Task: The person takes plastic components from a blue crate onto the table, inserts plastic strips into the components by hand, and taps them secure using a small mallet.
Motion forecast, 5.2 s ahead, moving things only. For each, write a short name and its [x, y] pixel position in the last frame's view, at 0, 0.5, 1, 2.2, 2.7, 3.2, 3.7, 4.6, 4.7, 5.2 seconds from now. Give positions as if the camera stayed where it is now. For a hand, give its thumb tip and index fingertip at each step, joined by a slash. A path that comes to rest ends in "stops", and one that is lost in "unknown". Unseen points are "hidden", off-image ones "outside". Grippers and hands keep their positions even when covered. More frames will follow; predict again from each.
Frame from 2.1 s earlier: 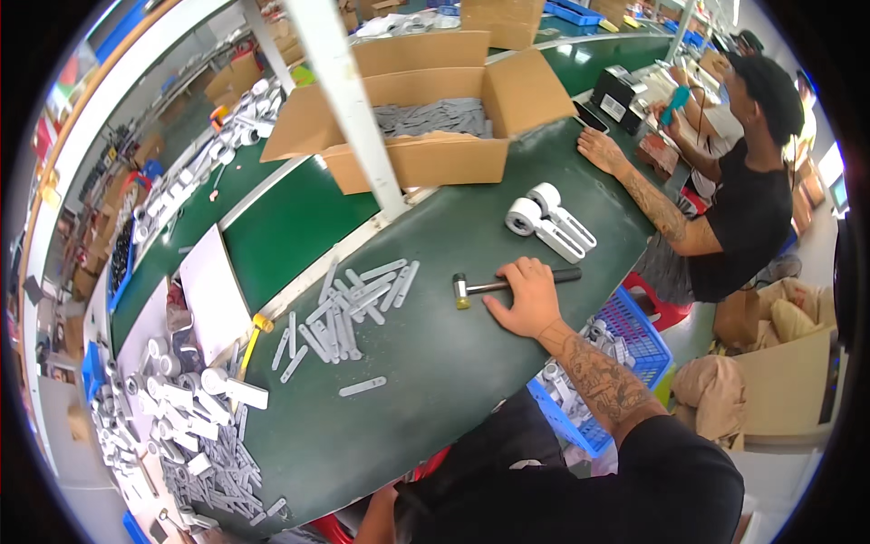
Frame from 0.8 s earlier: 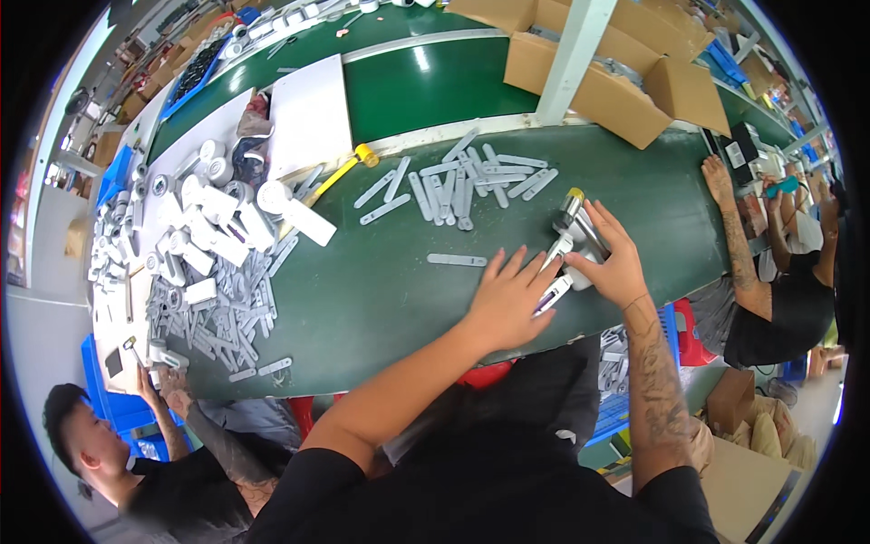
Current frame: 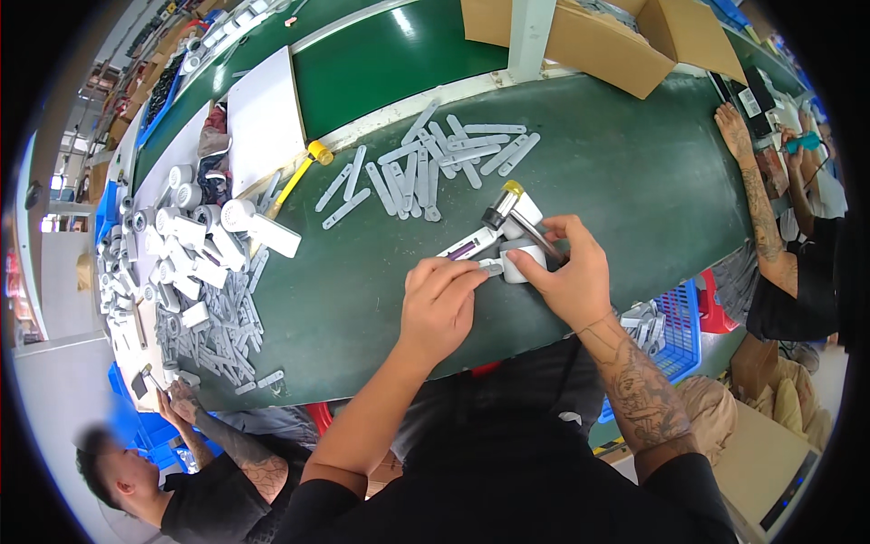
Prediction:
small mallet with black grip: [530, 228] [527, 229] [538, 230] [537, 290] [540, 289] [519, 303] [484, 315] [475, 173] [482, 185] [473, 198]
white plastic handheld fan body: [495, 268] [495, 269] [492, 268] [496, 273] [487, 278] [482, 285] [485, 278] [262, 316] stops
white plastic handheld fan body: [487, 235] [487, 235] [487, 235] [487, 235] [487, 235] [487, 235] [487, 235] [477, 235] [477, 244] [460, 270]
gray plastic strip: [476, 271] [471, 274] [462, 280] [463, 282] [462, 285] [460, 290] [471, 280] hidden hidden hidden
gray plastic strip: [345, 208] [345, 208] [345, 208] [345, 208] [345, 208] [345, 208] [345, 208] [345, 208] [345, 208] [356, 227]
left hand: [468, 284]/[481, 273] [471, 278]/[472, 268] [475, 276]/[475, 266] [478, 282]/[475, 274] [467, 303]/[450, 283] [467, 300]/[451, 289] [467, 298]/[432, 258] [243, 344]/[229, 342] [242, 326]/[214, 323] [344, 223]/[346, 221]
right hand: [513, 254]/[545, 230] [510, 255]/[541, 238] [533, 261]/[548, 237] [575, 328]/[569, 284] [574, 327]/[561, 287] [558, 342]/[544, 301] [529, 349]/[506, 313] [491, 212]/[503, 192] [498, 225]/[505, 202] [490, 247]/[497, 224]

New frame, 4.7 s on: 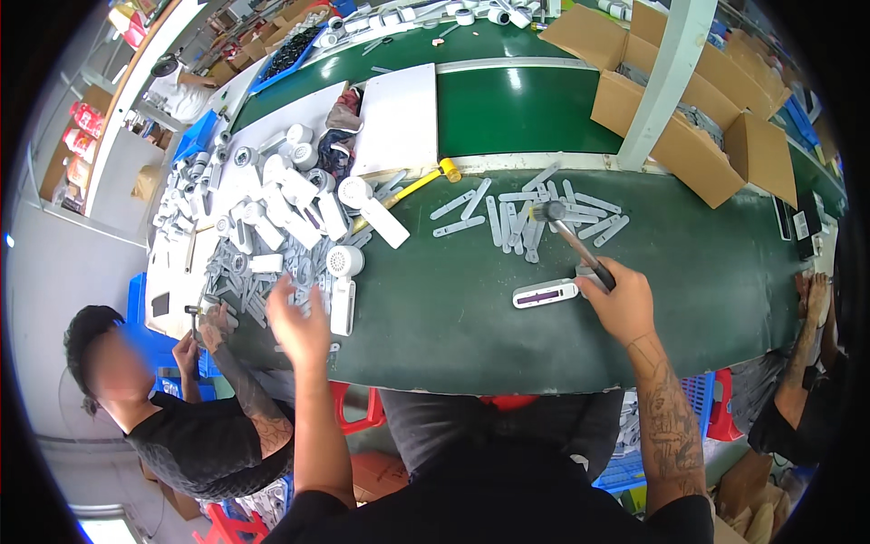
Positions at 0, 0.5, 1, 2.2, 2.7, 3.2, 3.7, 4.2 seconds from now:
small mallet with black grip: [576, 245] [569, 252] [546, 243] [581, 324] [585, 319] [570, 325] [535, 329] [631, 283]
white plastic handheld fan body: [565, 290] [547, 306] [543, 301] [545, 301] [538, 300] [541, 302] [544, 301] [503, 297]
gray plastic strip: [458, 226] [464, 244] [531, 301] [520, 305] [515, 304] [515, 307] [523, 307] hidden
left hand: [315, 290]/[288, 276] [452, 237]/[452, 236] [531, 301]/[532, 291] [533, 306]/[527, 302] [513, 315]/[509, 296] [519, 319]/[514, 304] [518, 320]/[498, 282] [477, 300]/[473, 293]
right hand: [580, 282]/[589, 265] [570, 297]/[579, 281] [555, 295]/[565, 281] [602, 368]/[597, 332] [602, 361]/[599, 326] [582, 373]/[586, 332] [555, 378]/[548, 339] [644, 312]/[661, 286]

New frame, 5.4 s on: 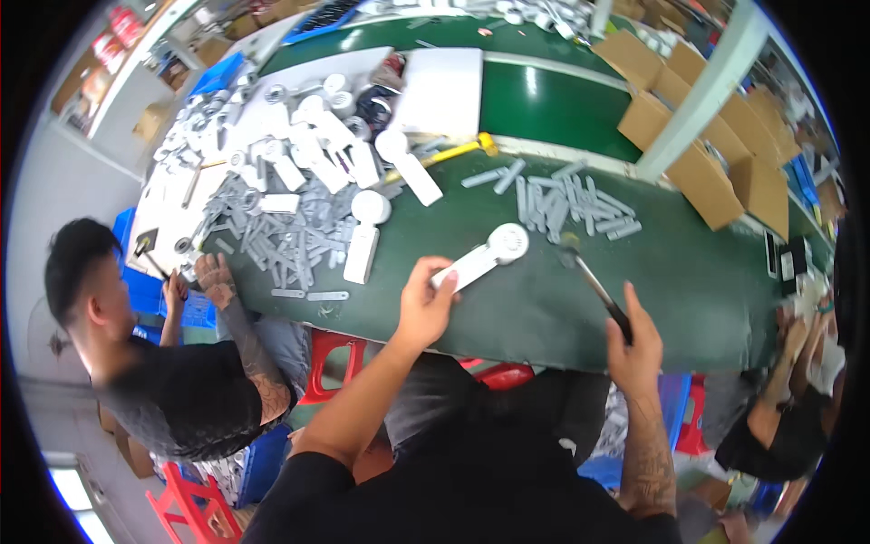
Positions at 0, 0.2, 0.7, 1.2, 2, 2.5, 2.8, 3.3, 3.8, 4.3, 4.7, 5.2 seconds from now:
small mallet with black grip: [598, 288] [624, 282] [581, 292] [595, 303] [672, 240] [584, 245] [595, 249] [599, 247] [603, 325] [595, 328] [600, 316] [582, 316]
white plastic handheld fan body: [481, 258] [405, 247] [389, 230] [389, 230] [389, 230] [389, 230] [389, 230] hidden hidden hidden hidden hidden
white plastic handheld fan body: hidden hidden [714, 277] [690, 282] [656, 270] [593, 298] [597, 294] [591, 290] [589, 288] [587, 288] [575, 288] [573, 287]
gray plastic strip: hidden hidden hidden hidden hidden [560, 232] [557, 293] [556, 288] [558, 293] [553, 293] [546, 291] [545, 292]
left hand: [454, 274]/[452, 267] [367, 267]/[389, 264] [450, 317]/[448, 315] [469, 321]/[465, 319] [598, 216]/[593, 208] [560, 232]/[565, 226] [564, 297]/[568, 290] [558, 293]/[565, 285] [561, 297]/[561, 288] [562, 298]/[562, 289] [539, 304]/[536, 287] [540, 303]/[537, 282]
right hand: [613, 319]/[628, 281] [641, 312]/[648, 289] [603, 319]/[613, 296] [671, 294]/[691, 268] [662, 261]/[675, 253] [579, 278]/[596, 273] [583, 279]/[602, 276] [581, 279]/[603, 277] [619, 355]/[628, 321] [602, 368]/[614, 328] [604, 361]/[618, 317] [592, 359]/[599, 314]

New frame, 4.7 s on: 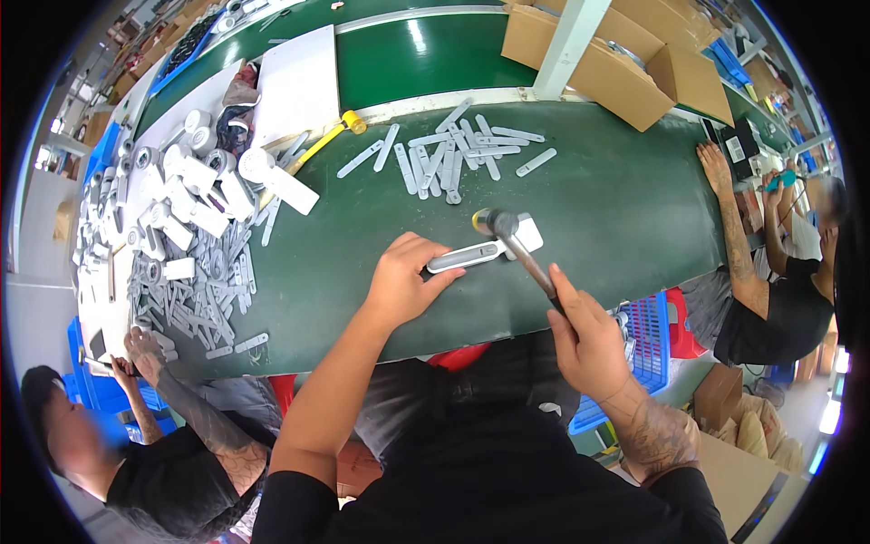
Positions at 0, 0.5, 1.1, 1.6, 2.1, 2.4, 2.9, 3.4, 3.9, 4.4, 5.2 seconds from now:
small mallet with black grip: [530, 265] [509, 271] [522, 284] [594, 214] [588, 210] [593, 212] [587, 215] [605, 249] stops
white plastic handheld fan body: [485, 250] [482, 250] [482, 254] [456, 242] [336, 290] [259, 270] [259, 270] hidden hidden hidden hidden
left hand: [459, 273]/[449, 256] [460, 272]/[449, 251] [467, 274]/[451, 237] [438, 262]/[432, 241] [287, 307]/[299, 303] [242, 328]/[252, 315] [414, 263]/[413, 258] [440, 268]/[434, 270] [647, 284]/[640, 281] [679, 272]/[697, 248] [697, 278]/[704, 230]
right hand: [550, 316]/[549, 264] [536, 317]/[525, 268] [549, 322]/[540, 279] [612, 239]/[613, 214] [605, 241]/[609, 226] [608, 244]/[614, 227] [594, 241]/[608, 225] [600, 341]/[608, 332] [514, 430]/[512, 432] [569, 372]/[570, 376] [596, 361]/[617, 339]

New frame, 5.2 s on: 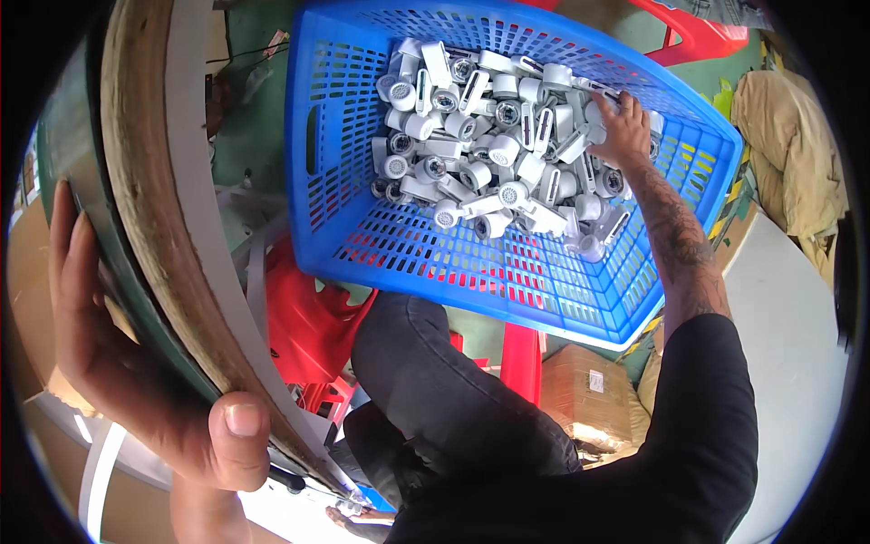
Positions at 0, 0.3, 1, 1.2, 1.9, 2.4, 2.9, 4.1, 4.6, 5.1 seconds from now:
handful of white plastic fan bodies: [605, 125] [603, 124] [29, 305] [101, 298] [71, 304] stops
handful of white plastic fan bodies: hidden hidden hidden hidden [559, 124] [556, 122] [635, 132] hidden hidden hidden
handful of white plastic fan bodies: hidden hidden hidden hidden hidden hidden hidden hidden [515, 147] [487, 147]
left hand: [244, 407]/[72, 216] [257, 370]/[87, 189] [384, 363]/[263, 232] [327, 333]/[263, 231] [276, 373]/[106, 197] [272, 418]/[61, 250] [322, 308]/[190, 166] [306, 277]/[193, 149] [277, 374]/[101, 208] [270, 391]/[88, 216]
right hand: [603, 146]/[594, 91] [600, 152]/[597, 105] [75, 361]/[80, 422] [116, 352]/[105, 401] [517, 132]/[575, 116] [527, 133]/[553, 108] [596, 152]/[619, 119] [463, 222]/[477, 192] [493, 177]/[517, 122] [480, 180]/[477, 125]

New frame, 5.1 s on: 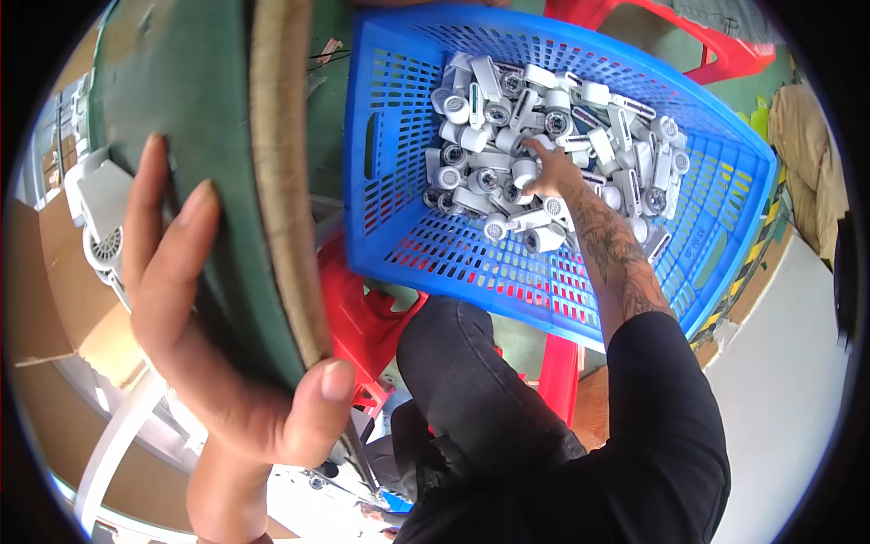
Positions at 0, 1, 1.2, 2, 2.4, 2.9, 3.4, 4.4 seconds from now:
handful of white plastic fan bodies: [534, 163] [103, 144] [101, 200] stops
handful of white plastic fan bodies: hidden hidden hidden [550, 146] [550, 149] [562, 157] [593, 180] hidden
left hand: [337, 363]/[168, 178] [341, 292]/[292, 289] [315, 289]/[264, 287] [309, 405]/[231, 362] [294, 425]/[205, 304] [335, 399]/[242, 364] [375, 319]/[298, 301] [309, 301]/[256, 303]

